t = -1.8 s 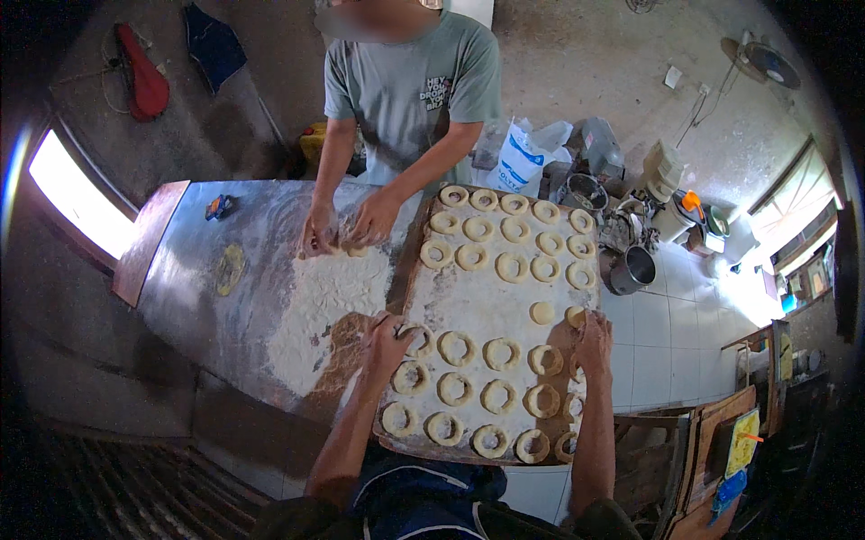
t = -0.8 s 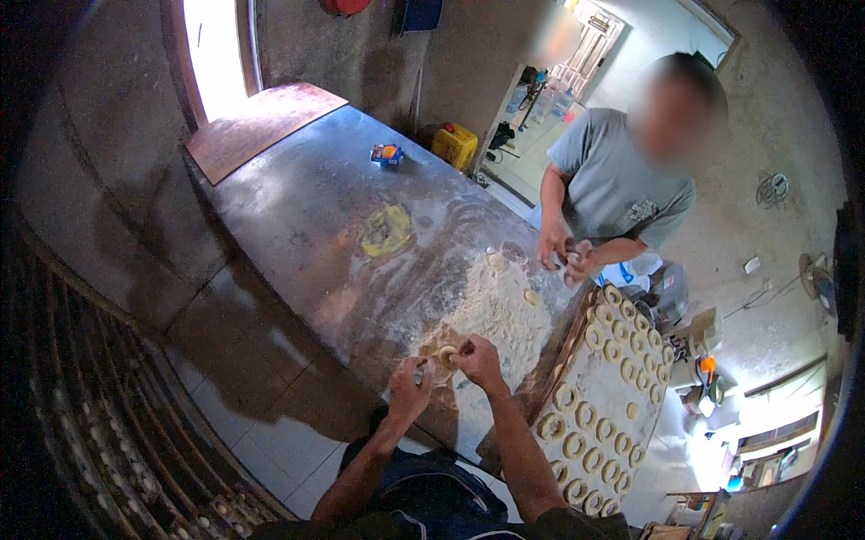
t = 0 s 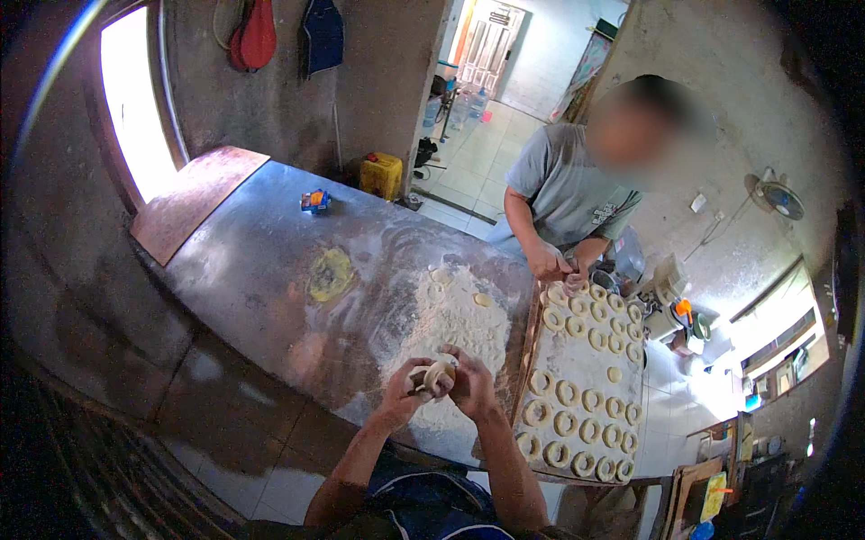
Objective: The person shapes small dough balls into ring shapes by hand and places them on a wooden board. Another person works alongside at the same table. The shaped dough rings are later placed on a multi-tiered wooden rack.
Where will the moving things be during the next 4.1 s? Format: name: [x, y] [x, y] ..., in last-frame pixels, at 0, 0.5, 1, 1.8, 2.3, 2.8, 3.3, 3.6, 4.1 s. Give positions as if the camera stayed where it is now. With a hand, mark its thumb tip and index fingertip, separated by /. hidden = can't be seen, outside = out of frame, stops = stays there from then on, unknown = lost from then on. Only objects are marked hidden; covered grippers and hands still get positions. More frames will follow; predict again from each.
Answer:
dough piece shaped into ring: [437, 377] [456, 375] [489, 383] [578, 361] stops
dough piece shaped into ring: [614, 374] [614, 374] [614, 374] [611, 373] [608, 372] [420, 359] [429, 373] [434, 367] [439, 370]
left hand: [429, 379]/[429, 363] [432, 358]/[440, 372] [474, 373]/[469, 374] [558, 348]/[553, 334] [562, 362]/[556, 350] [401, 392]/[394, 387] [410, 366]/[413, 363] [422, 363]/[420, 357] [430, 367]/[427, 361]
right hand: [455, 359]/[443, 355] [474, 352]/[448, 378] [498, 376]/[487, 398] [589, 371]/[597, 361] [596, 371]/[601, 366] [420, 359]/[423, 348] [429, 368]/[436, 363] [433, 371]/[436, 351] [453, 351]/[438, 359]

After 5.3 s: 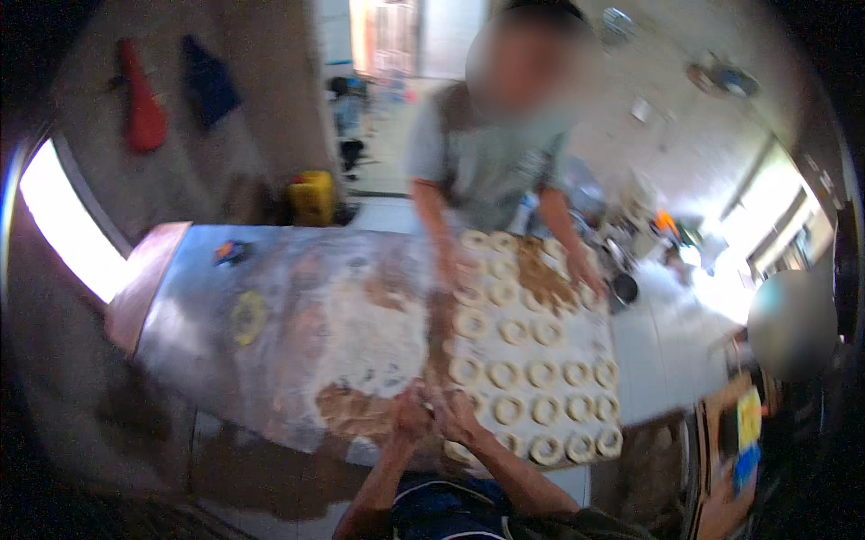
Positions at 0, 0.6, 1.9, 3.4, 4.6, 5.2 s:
dough piece shaped into ring: [435, 409] [562, 368] [567, 342] [579, 338] stops
left hand: [427, 397]/[426, 390] [548, 344]/[546, 350] [562, 334]/[561, 324] [395, 505]/[392, 498] [395, 440]/[381, 432] [372, 421]/[372, 416]
right hand: [429, 401]/[428, 405] [576, 356]/[569, 364] [634, 434]/[635, 425] [613, 458]/[614, 459] [606, 419]/[606, 414] [611, 400]/[601, 397]

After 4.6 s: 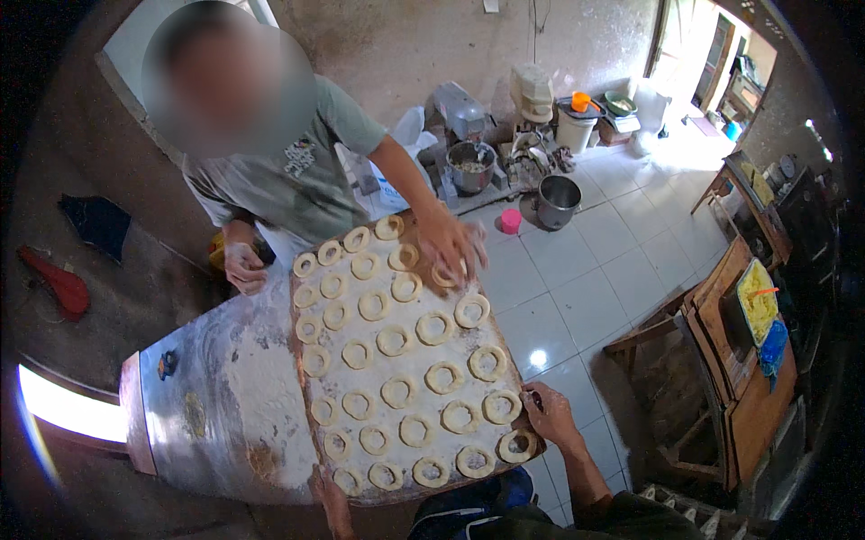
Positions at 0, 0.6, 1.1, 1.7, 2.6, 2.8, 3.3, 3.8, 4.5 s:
wooden board of dough rings: [399, 358] [392, 352] [397, 365] outside hidden hidden hidden hidden hidden
dough piece shaped into ring: [357, 354] [350, 352] [357, 400] hidden hidden hidden hidden hidden hidden
left hand: [328, 470]/[321, 464] [292, 465]/[300, 457] [359, 520]/[370, 497] outside [734, 516]/outside unknown
right hand: [526, 398]/[528, 390] [524, 374]/[511, 373] [571, 347]/[540, 350] [390, 484]/[377, 472] outside unknown

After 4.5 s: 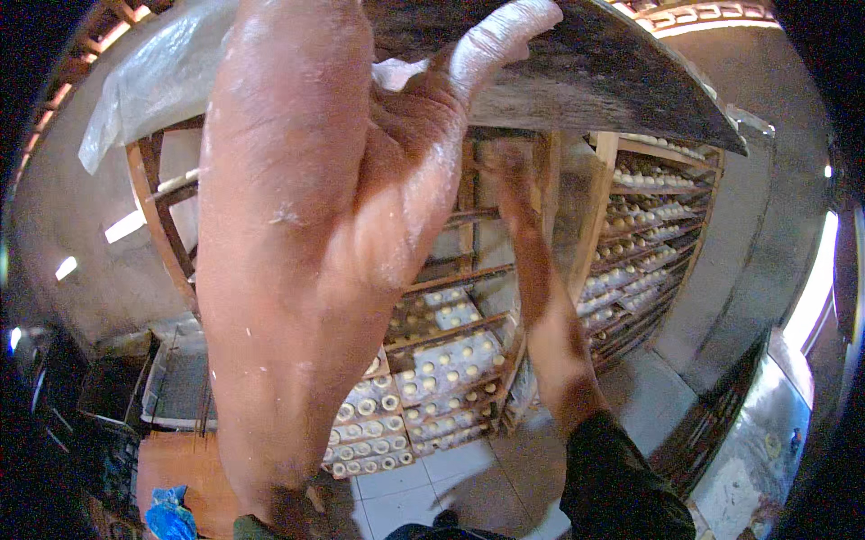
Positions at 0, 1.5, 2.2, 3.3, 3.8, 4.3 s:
wooden board of dough rings: [568, 74] [491, 82] [490, 140] [434, 127] [439, 132] hidden
left hand: outside [359, 82]/[369, 79] [438, 141]/[447, 129] [368, 131]/[372, 147] [359, 127]/[367, 137] [566, 427]/[572, 417]
right hand: [512, 127]/[507, 118] [705, 501]/[712, 497] [670, 151]/[641, 138] [538, 124]/[533, 125] [509, 126]/[500, 128] [576, 427]/[581, 420]

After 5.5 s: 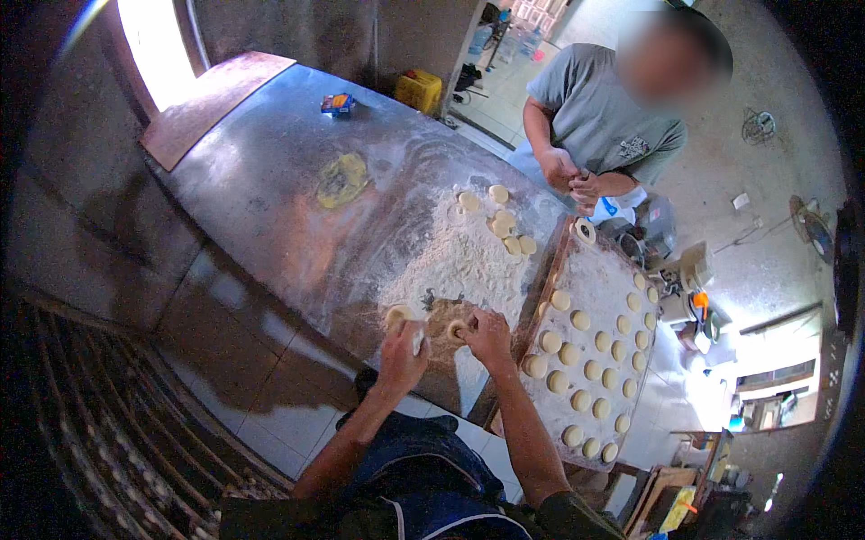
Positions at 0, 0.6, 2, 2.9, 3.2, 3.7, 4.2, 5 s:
dough piece shaped into ring: [458, 329] [484, 358] [522, 416] [519, 443] [526, 413] [515, 420] stops
dough piece shaped into ring: [573, 435] [573, 435] [573, 435] [573, 435] [573, 435] [565, 435] [490, 346] [471, 321]
small dough ball: [537, 366] [537, 366] [537, 366] [537, 366] [537, 366] [537, 366] [443, 331] [438, 327]
left hand: [427, 339]/[423, 323] [478, 358]/[482, 347] [491, 387]/[495, 384] [485, 417]/[485, 411] [490, 388]/[486, 377] [515, 379]/[519, 360] [447, 336]/[442, 317] [464, 324]/[462, 309]
right hand: [459, 330]/[469, 316] [478, 368]/[498, 349] [531, 413]/[516, 418] [523, 434]/[506, 437] [519, 432]/[534, 414] [557, 439]/[566, 431] [487, 348]/[491, 340] [469, 332]/[485, 318]

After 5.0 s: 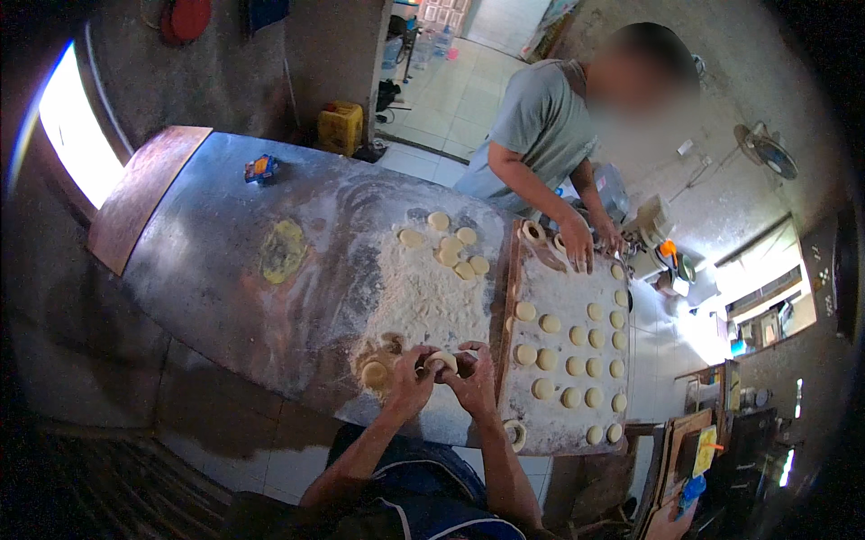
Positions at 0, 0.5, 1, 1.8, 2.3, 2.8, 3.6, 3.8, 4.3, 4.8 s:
dough piece shaped into ring: [442, 362] [474, 376] [504, 399] [529, 436] [539, 449] [534, 436] [543, 438] stops
small dough ball: [595, 435] [595, 435] [595, 435] [595, 435] [595, 435] [593, 437] [483, 354] [467, 323] [466, 343] [487, 367]
small dough ball: [542, 389] [542, 389] [542, 389] [542, 389] [542, 389] [542, 389] [423, 339] [397, 327] [416, 328] [416, 328]
left hand: [437, 364]/[431, 350] [455, 364]/[454, 358] [480, 378]/[489, 385] [514, 417]/[513, 406] [528, 432]/[526, 420] [530, 429]/[527, 415] [418, 343]/[417, 323] [416, 330]/[409, 311] [458, 344]/[459, 339] [476, 365]/[480, 348]
right hand: [444, 370]/[455, 352] [498, 357]/[473, 366] [517, 390]/[501, 393] [519, 435]/[527, 420] [542, 445]/[538, 443] [579, 441]/[590, 428] [481, 353]/[488, 341] [462, 322]/[468, 314] [464, 353]/[476, 345] [508, 345]/[493, 340]

